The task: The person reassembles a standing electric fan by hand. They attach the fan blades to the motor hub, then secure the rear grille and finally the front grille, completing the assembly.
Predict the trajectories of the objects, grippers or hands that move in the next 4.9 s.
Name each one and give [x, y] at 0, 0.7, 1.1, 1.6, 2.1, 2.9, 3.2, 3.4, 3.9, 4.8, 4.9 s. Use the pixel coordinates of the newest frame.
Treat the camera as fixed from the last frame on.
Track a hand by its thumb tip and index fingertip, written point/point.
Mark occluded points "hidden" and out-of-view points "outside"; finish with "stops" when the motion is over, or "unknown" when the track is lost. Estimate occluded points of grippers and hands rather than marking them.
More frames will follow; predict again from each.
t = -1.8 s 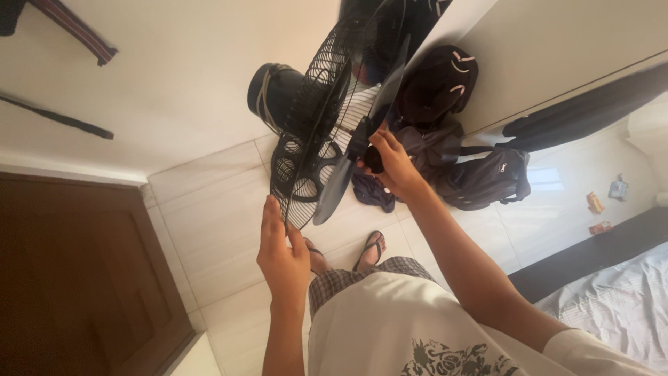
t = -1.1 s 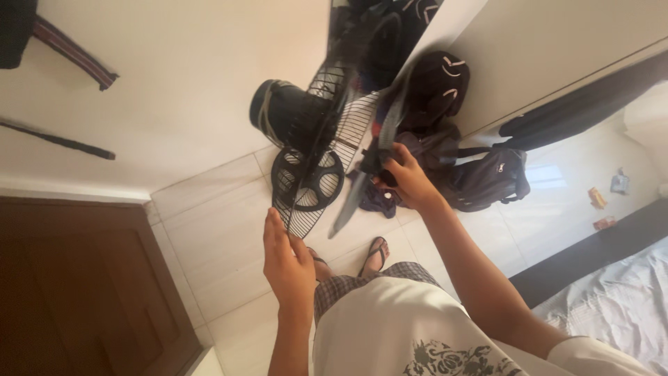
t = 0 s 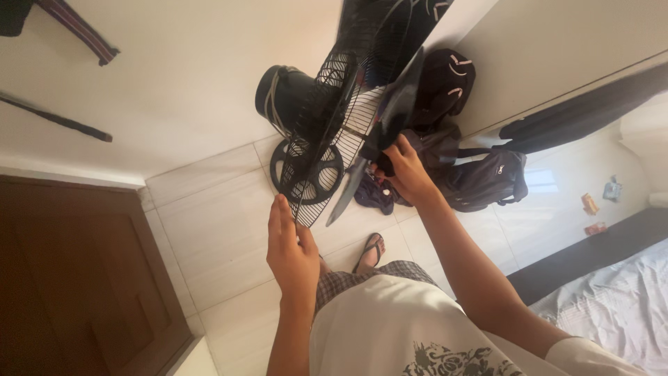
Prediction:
dark blue fan blades: [376, 141] [346, 137] [345, 130] [345, 130] [377, 121] [384, 117] [373, 116] [365, 122] [364, 120] [360, 128] [360, 124]
black blade locking cap: [385, 164] [367, 158] [390, 181] [442, 173] [427, 150] [396, 128] [387, 129] [384, 132] [374, 138] [380, 135] [379, 132]
left hand: [296, 225]/[281, 195] [300, 227]/[286, 197] [301, 229]/[271, 209] [346, 227]/[335, 212] [367, 136]/[376, 136] [370, 140]/[384, 135] [363, 137]/[378, 136] [357, 144]/[375, 142] stops
right hand: [384, 141]/[379, 138] [363, 136]/[362, 128] [401, 150]/[381, 159] [467, 159]/[431, 161] [447, 139]/[426, 145] [393, 137]/[401, 125] [387, 143]/[395, 127] [387, 155]/[387, 145] [378, 173]/[378, 172] [380, 145]/[384, 126] [381, 149]/[383, 129]

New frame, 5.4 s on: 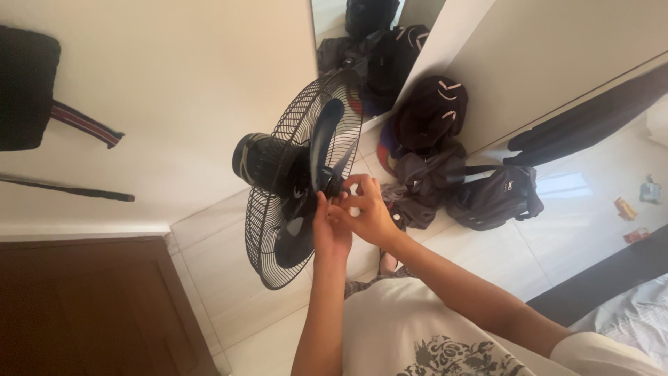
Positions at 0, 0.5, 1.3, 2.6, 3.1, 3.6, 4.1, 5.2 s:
dark blue fan blades: [322, 180] [325, 181] [322, 187] [325, 189] [226, 227] stops
black blade locking cap: [336, 187] [337, 188] [337, 192] [241, 232] stops
left hand: [318, 195]/[335, 190] [320, 198]/[336, 192] [316, 207]/[333, 204] [329, 231]/[340, 226] [316, 300]/[324, 294] [314, 314]/[322, 307] [316, 320]/[320, 314] [259, 310]/[275, 291]
right hand: [335, 209]/[338, 201] [342, 219]/[347, 220] [349, 195]/[350, 194] [354, 191]/[346, 160] [347, 257]/[344, 261] [323, 203]/[317, 199] [379, 224]/[382, 217] [384, 260]/[386, 261]

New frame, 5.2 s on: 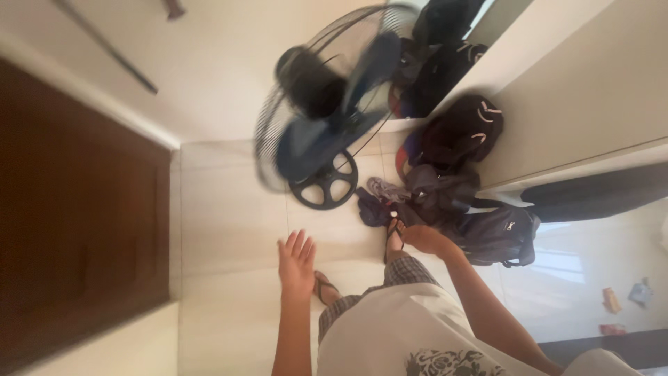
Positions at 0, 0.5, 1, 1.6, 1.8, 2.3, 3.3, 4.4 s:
dark blue fan blades: [339, 123] [339, 123] [339, 123] [339, 123] [384, 130] [423, 107] hidden hidden
black blade locking cap: [352, 127] [352, 127] [352, 127] [352, 127] [406, 137] [419, 128] hidden hidden
round wire front grille: hidden hidden hidden hidden hidden hidden outside [574, 335]
left hand: [279, 243]/[295, 233] [282, 273]/[295, 265] [308, 224]/[319, 209] [333, 193]/[326, 184] [351, 182]/[354, 172] [357, 165]/[358, 170] [415, 264]/[406, 266] [542, 275]/[543, 257]
right hand: [404, 240]/[405, 241] [409, 201]/[403, 200] [418, 167]/[402, 158] [403, 165]/[394, 157] [375, 166]/[376, 154] [386, 156]/[394, 151] [504, 341]/[497, 339] outside

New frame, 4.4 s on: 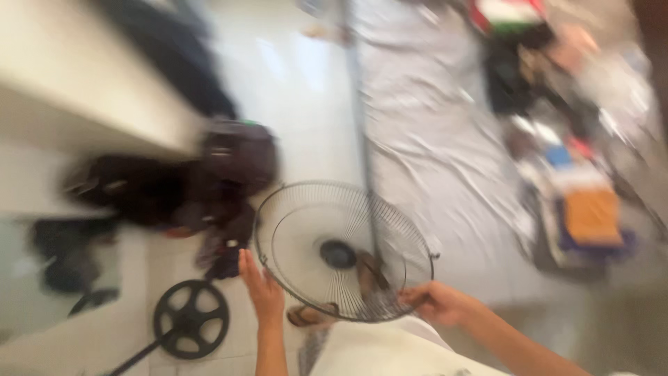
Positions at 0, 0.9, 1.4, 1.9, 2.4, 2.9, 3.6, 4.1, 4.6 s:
round wire front grille: [342, 252] outside outside outside outside outside outside outside outside
left hand: [271, 267]/[255, 250] outside outside outside outside outside outside outside outside
right hand: [413, 296]/[405, 293] outside outside outside outside outside outside outside outside

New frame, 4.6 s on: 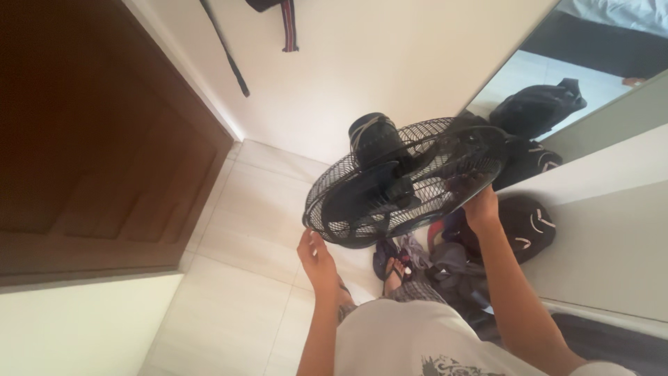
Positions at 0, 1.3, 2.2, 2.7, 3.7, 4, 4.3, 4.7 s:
black standing fan with rear grille: [381, 155] [384, 158] [393, 158] [417, 150] [400, 167] [401, 171] [405, 173] [404, 166]
round wire front grille: [407, 204] [417, 211] [413, 215] [411, 219] [412, 228] [422, 230] [435, 231] [435, 216]
left hand: [316, 237]/[311, 230] [337, 261]/[335, 256] [324, 258]/[326, 250] [317, 260]/[315, 250] [317, 266]/[325, 261] [346, 253]/[346, 243] [369, 242]/[369, 232] [335, 261]/[340, 258]
right hand: [459, 191]/[463, 179] [483, 170]/[475, 166] [488, 176]/[472, 170] [535, 142]/[517, 148] [472, 186]/[461, 182] [461, 196]/[448, 191] [461, 192]/[449, 188] [465, 187]/[452, 185]

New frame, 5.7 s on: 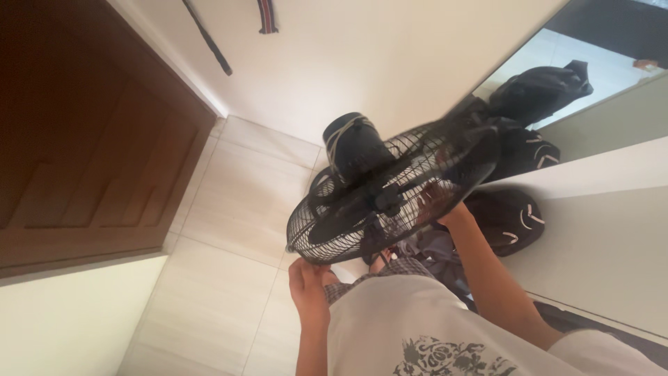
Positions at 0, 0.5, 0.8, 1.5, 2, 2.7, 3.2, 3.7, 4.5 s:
black standing fan with rear grille: [364, 164] [365, 165] [358, 162] [375, 163] [384, 169] [398, 167] [400, 157] [394, 165] [374, 167]
round wire front grille: [398, 212] [399, 212] [392, 212] [408, 214] [418, 226] [448, 238] [444, 229] [425, 219] [403, 214]
left hand: [306, 261]/[313, 257] [308, 267]/[314, 262] [304, 266]/[312, 265] [295, 253]/[291, 243] [298, 249]/[295, 239] [313, 252]/[311, 245] [321, 263]/[323, 251] [315, 252]/[317, 250] [290, 256]/[291, 251]
right hand: [437, 175]/[422, 177] [436, 172]/[421, 177] [436, 171]/[420, 178] [441, 169]/[422, 176] [448, 198]/[432, 200] [483, 200]/[480, 201] [452, 250]/[441, 240] [421, 212]/[407, 213] [511, 139]/[498, 131]

